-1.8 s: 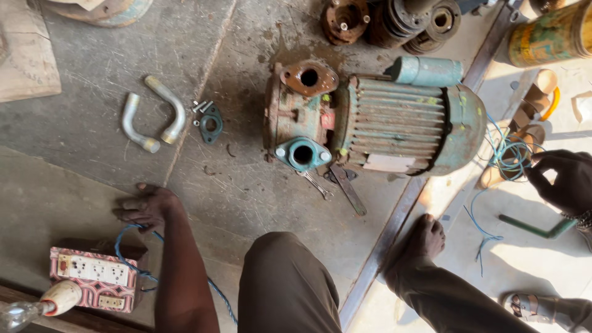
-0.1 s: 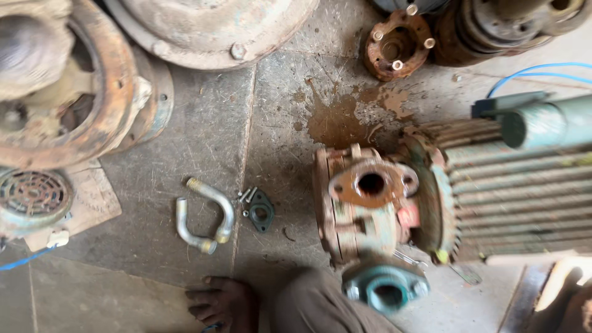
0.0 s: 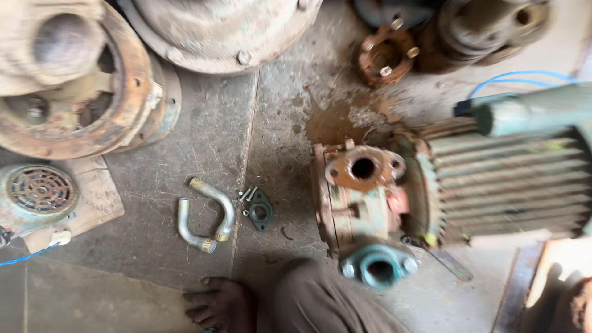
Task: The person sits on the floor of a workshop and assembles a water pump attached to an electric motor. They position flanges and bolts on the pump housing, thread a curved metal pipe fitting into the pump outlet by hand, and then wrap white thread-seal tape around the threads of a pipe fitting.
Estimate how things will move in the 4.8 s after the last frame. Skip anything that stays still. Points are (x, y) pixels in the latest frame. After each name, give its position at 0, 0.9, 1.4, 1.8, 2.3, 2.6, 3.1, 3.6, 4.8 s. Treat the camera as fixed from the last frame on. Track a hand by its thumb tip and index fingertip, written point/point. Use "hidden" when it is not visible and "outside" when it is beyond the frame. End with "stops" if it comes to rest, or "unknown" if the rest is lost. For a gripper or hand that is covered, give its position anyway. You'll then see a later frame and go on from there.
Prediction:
water pump with electric motor: (458, 190) (458, 190) (458, 190) (454, 184) (449, 180) (461, 190) (472, 190) (485, 200) (488, 158)
left hand: (204, 281)/(184, 300) (214, 249)/(193, 268) (208, 245)/(183, 264) (244, 232)/(236, 223) (282, 172)/(283, 144) (304, 177)/(313, 142) (347, 209)/(331, 166) (351, 196)/(338, 154) (341, 155)/(345, 143)

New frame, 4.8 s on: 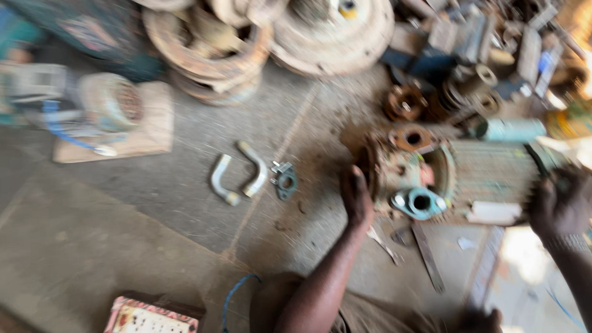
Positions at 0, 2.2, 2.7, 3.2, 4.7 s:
maroon cloth rag: hidden hidden (400, 138) (472, 67) (331, 89)
right hand: (545, 181)/(559, 177) outside (381, 160)/(375, 148) (482, 55)/(485, 37) (334, 86)/(335, 82)

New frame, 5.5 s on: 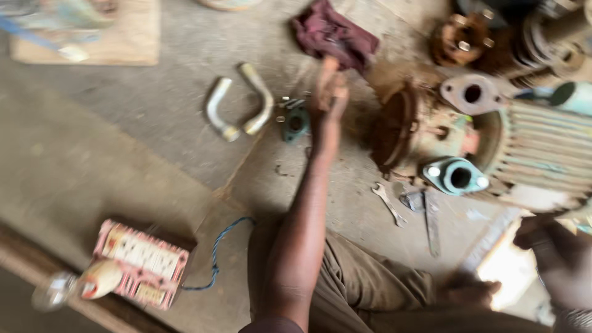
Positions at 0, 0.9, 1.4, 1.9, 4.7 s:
longer curved metal pipe fitting: (265, 97) (253, 84) (337, 187) (407, 216) outside
left hand: (340, 92)/(328, 63) (261, 104)/(244, 87) (330, 172)/(313, 139) (386, 196)/(385, 171) (372, 185)/(374, 175)
right hand: (517, 225)/(510, 227) (439, 207)/(450, 198) (399, 205)/(397, 188) (405, 225)/(414, 194) outside

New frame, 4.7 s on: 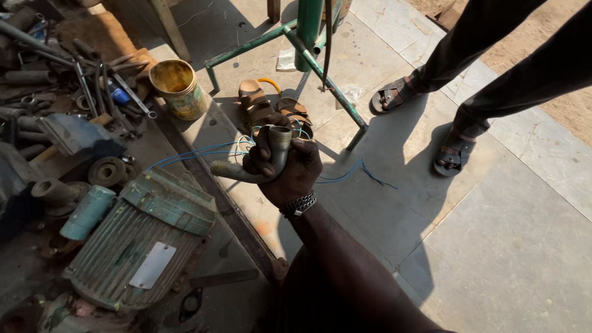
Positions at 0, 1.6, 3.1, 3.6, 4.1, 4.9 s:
longer curved metal pipe fitting: (262, 174) (260, 180) hidden hidden (249, 181) (251, 170)
left hand: (211, 313)/(206, 305) outside/(197, 332) (267, 279)/(271, 272) (265, 286)/(269, 275) (269, 264)/(273, 256) (264, 275)/(271, 267)
right hand: (300, 143)/(272, 122) (283, 142)/(257, 144) unknown

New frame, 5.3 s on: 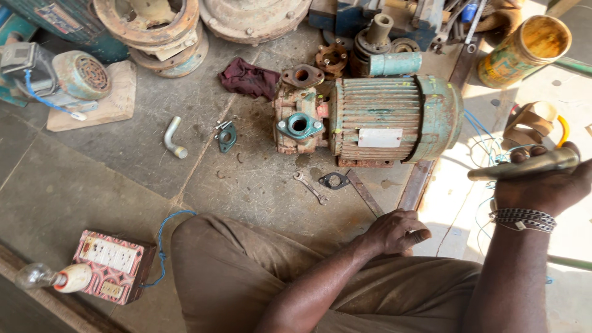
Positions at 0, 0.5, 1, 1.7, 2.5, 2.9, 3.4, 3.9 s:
longer curved metal pipe fitting: (524, 167) (526, 167) (539, 163) (538, 162) (453, 172) (341, 199) (269, 160) (279, 164)
left hand: (429, 236)/(423, 235) (433, 236)/(427, 232) (442, 234)/(444, 236) (423, 236)/(425, 227) (451, 211)/(428, 168) (335, 212)/(334, 202) (272, 174)/(265, 167) (279, 179)/(273, 167)
right hand: outside/(566, 147) outside/(569, 144) outside/(572, 145) outside/(569, 146) (508, 144)/(480, 138) (402, 177)/(397, 155) (396, 204)/(397, 173) (392, 210)/(391, 185)

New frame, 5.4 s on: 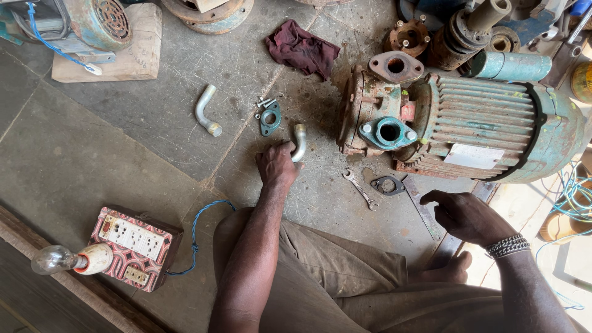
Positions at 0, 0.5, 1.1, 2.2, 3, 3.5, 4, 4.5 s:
left hand: (301, 166)/(293, 152) (301, 167)/(294, 154) (305, 166)/(295, 151) (307, 162)/(295, 150) (281, 128)/(253, 111) (287, 130)/(265, 119) (294, 129)/(274, 115) (291, 115)/(267, 102)
right hand: (434, 212)/(424, 202) (426, 213)/(425, 198) (425, 215)/(426, 197) (424, 215)/(424, 197) (425, 215)/(425, 197) (415, 202)/(409, 190) (401, 198)/(401, 189) (430, 145)/(430, 132)

